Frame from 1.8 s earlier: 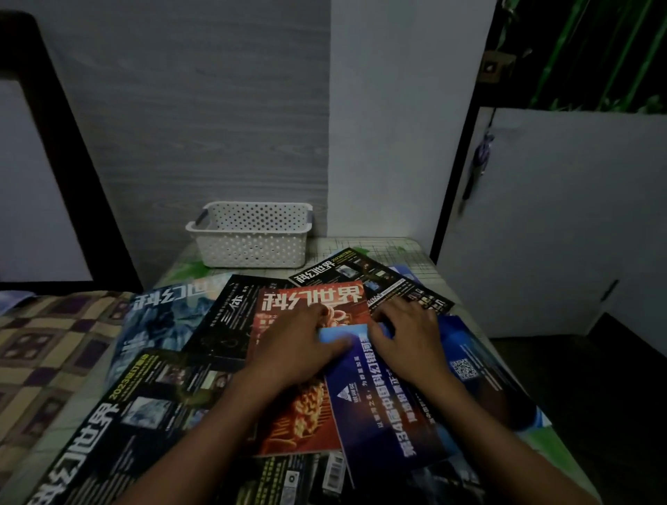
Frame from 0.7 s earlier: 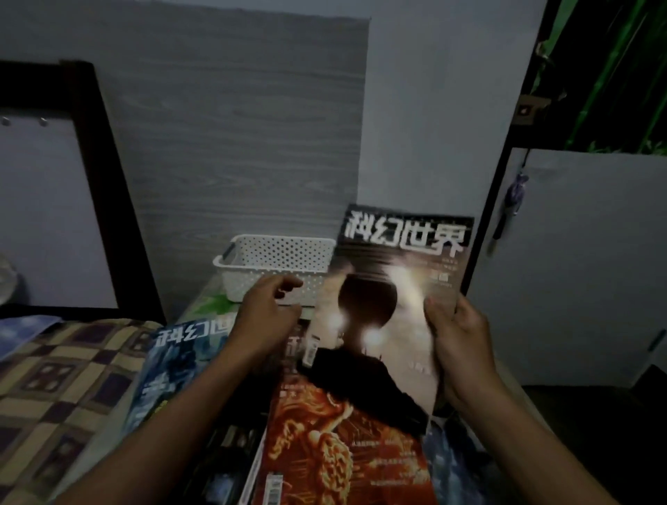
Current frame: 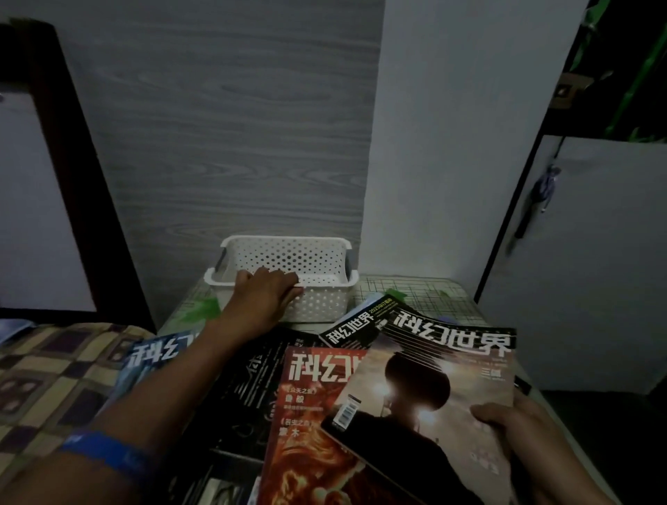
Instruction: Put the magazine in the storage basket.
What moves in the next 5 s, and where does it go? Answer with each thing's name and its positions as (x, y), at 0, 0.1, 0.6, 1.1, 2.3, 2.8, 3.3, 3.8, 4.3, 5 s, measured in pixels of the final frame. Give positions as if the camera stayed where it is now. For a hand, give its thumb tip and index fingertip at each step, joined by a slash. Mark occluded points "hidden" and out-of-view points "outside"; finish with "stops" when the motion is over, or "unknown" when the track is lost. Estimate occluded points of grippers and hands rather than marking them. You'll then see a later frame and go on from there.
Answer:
white perforated plastic basket: (283, 278) (279, 277) (284, 318) (289, 274) (292, 282) stops
magazine with beige sky and dark tower cover: (425, 408) (425, 407) (531, 293) (404, 195) (293, 215) (292, 212) (292, 212) (292, 212) (292, 212) hidden
magazine with red-orange cover: (318, 448) (318, 448) (318, 448) (318, 448) (318, 448) (318, 448) (350, 470) (331, 377) (299, 157) (298, 216)
left hand: (298, 286)/(290, 296) (295, 273)/(289, 284) (300, 333)/(296, 329) (291, 289)/(301, 280) (277, 263)/(264, 223) (264, 253)/(260, 226) (324, 417)/(312, 380) (280, 331)/(283, 311) (241, 161)/(240, 140) (257, 219)/(254, 210)
right hand: (470, 413)/(460, 385) (470, 413)/(458, 383) (558, 321)/(559, 290) (421, 228)/(437, 209) (334, 226)/(335, 218) (353, 261)/(356, 257) (371, 398)/(398, 344) (386, 365)/(377, 348) (351, 182)/(355, 172) (347, 224)/(352, 217)

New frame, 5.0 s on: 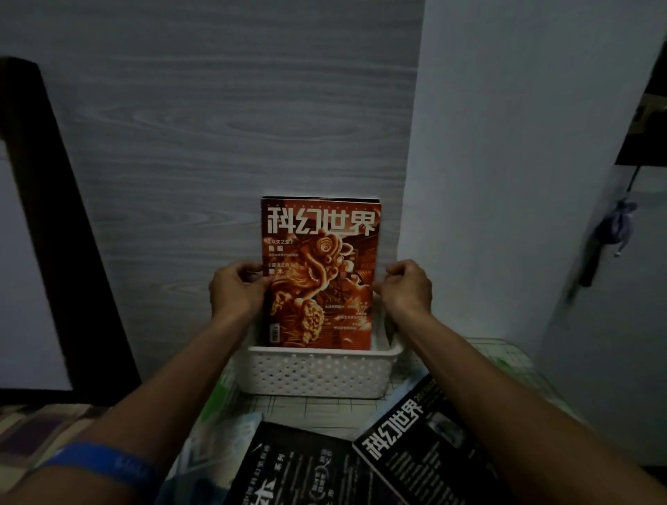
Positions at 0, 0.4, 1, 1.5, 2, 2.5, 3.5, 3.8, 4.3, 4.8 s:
magazine with dark sepia figure cover: (438, 448) (438, 448) (514, 466) (523, 469) (399, 435) (334, 238) (319, 274) stops
magazine with purple spiky spaceship cover: (307, 469) (307, 469) (307, 469) (307, 469) (307, 469) (307, 469) (307, 469) (307, 469) outside hidden
left hand: (268, 277)/(265, 266) (270, 325)/(279, 321) outside outside/(354, 428) (296, 491)/(311, 469) (238, 264)/(244, 246) (267, 289)/(264, 278) (255, 314)/(258, 294) outside (350, 464)/(358, 430)
right hand: (378, 279)/(384, 270) (410, 375)/(411, 376) outside outside (540, 500)/(525, 456) (419, 264)/(411, 264) (377, 281)/(373, 278) (412, 314)/(401, 309) outside/(427, 501) outside

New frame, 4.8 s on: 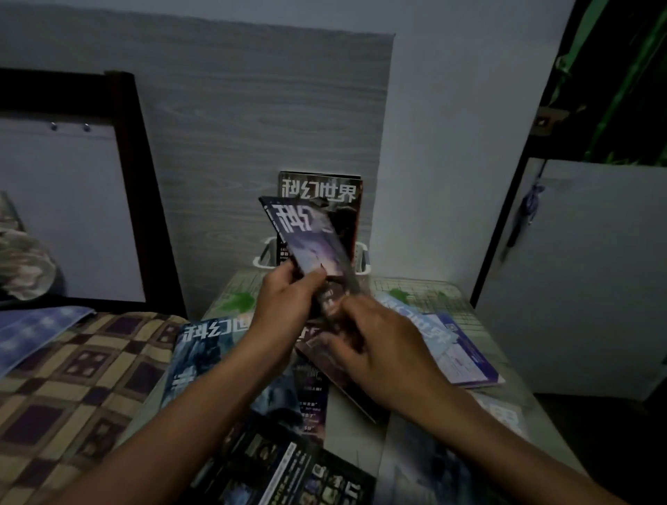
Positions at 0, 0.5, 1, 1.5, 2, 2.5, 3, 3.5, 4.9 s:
magazine with purple spiky spaceship cover: (318, 276) (350, 300) (333, 206) (314, 218) (315, 225) (315, 220) (315, 220) (315, 220) hidden
light blue magazine with orange robot cover: (412, 333) (412, 333) (412, 333) (412, 333) (412, 333) (412, 333) (399, 353) (391, 264) (315, 216)
left hand: (326, 269)/(330, 261) (307, 296)/(318, 276) (278, 225)/(284, 210) (276, 227)/(280, 219) (277, 236)/(278, 232) (285, 278)/(292, 272) (347, 346)/(334, 347) (321, 286)/(327, 269) (281, 227)/(276, 224)
right hand: (324, 331)/(326, 324) (400, 303)/(398, 298) (384, 219)/(384, 218) (352, 222)/(350, 221) (352, 230)/(350, 236) (375, 292)/(371, 295) (401, 374)/(392, 362) (432, 293)/(425, 298) (349, 230)/(352, 229)

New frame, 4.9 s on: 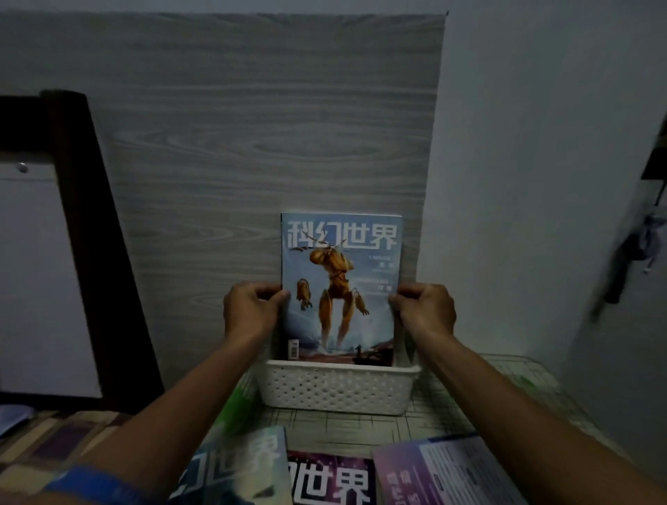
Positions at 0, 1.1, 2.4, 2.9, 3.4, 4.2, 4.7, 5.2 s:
light blue magazine with orange robot cover: (340, 291) (351, 312) (351, 312) (351, 312) (351, 312) hidden hidden hidden
magazine with gray clouds and ring cover: (448, 474) (448, 474) (513, 474) (470, 402) (465, 357) (339, 288) (340, 296) (343, 341)
left hand: (287, 292)/(281, 287) (285, 368)/(290, 335) outside (422, 490)/(395, 401) (380, 394)/(389, 382) (288, 296)/(280, 285) (281, 306)/(284, 302) (269, 372)/(269, 338)
right hand: (386, 293)/(389, 290) (449, 378)/(444, 368) outside (630, 474)/(630, 489) (574, 372)/(548, 363) (393, 286)/(397, 280) (397, 288)/(394, 284) (400, 332)/(399, 317)

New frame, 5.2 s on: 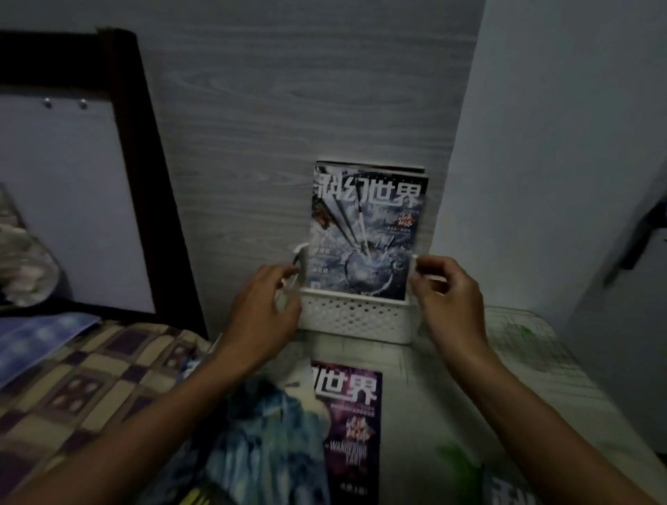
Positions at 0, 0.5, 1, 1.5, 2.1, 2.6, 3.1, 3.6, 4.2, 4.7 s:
magazine with teal mountain cover: (261, 443) (250, 446) (300, 376) (340, 369) (379, 157) (362, 228) (360, 239) (368, 239) stops
magazine with rocket launch pad cover: outside outside outside outside outside outside outside outside outside (358, 469)
left hand: (298, 297)/(298, 269) (214, 428)/(197, 393) (235, 342)/(241, 314) (262, 369)/(277, 353) (297, 189)/(308, 171) (310, 239)/(313, 227) (307, 248)/(303, 230) (301, 298)/(301, 285) outside outside/(376, 407)
right hand: (414, 271)/(414, 258) outside/(282, 501) (337, 465)/(380, 365) (433, 399)/(421, 392) (453, 190)/(447, 185) (410, 239)/(411, 238) (408, 253)/(407, 260) (437, 318)/(427, 309) outside outside

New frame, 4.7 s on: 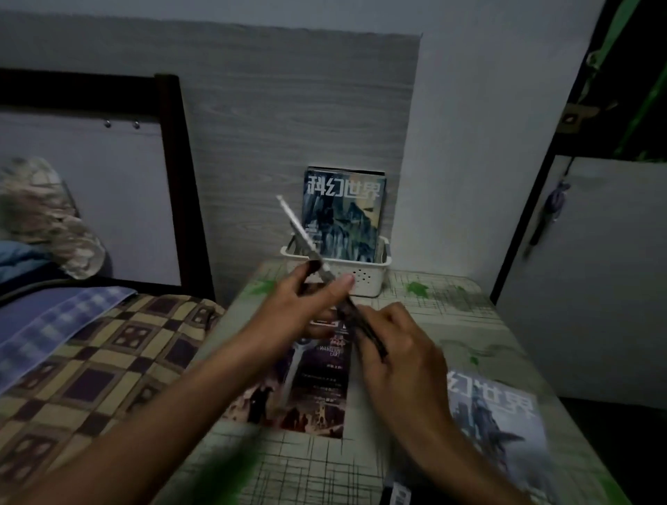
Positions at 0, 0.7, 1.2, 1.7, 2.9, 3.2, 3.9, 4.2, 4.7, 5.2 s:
magazine with rocket launch pad cover: (331, 279) (378, 289) (357, 178) (339, 207) (340, 210) (340, 210) (340, 210) (340, 210) hidden hidden
dark purple magazine with eye tower cover: (297, 375) (297, 375) (297, 375) (297, 375) (295, 375) (301, 376) (342, 303) (342, 286) (346, 216) (341, 231)
left hand: (350, 278)/(340, 267) (323, 293)/(333, 283) (309, 191)/(308, 190) (305, 212)/(300, 209) (254, 355)/(256, 350) (265, 355)/(276, 349) (283, 311)/(300, 296) (285, 294)/(293, 277) (307, 217)/(309, 203) (305, 236)/(300, 228)
right hand: (359, 328)/(352, 307) (428, 300)/(419, 290) (405, 187)/(408, 187) (378, 206)/(374, 214) (318, 370)/(324, 376) (331, 380)/(333, 380) (388, 297)/(379, 288) (388, 281)/(383, 277) (385, 207)/(379, 208) (372, 237)/(374, 229)

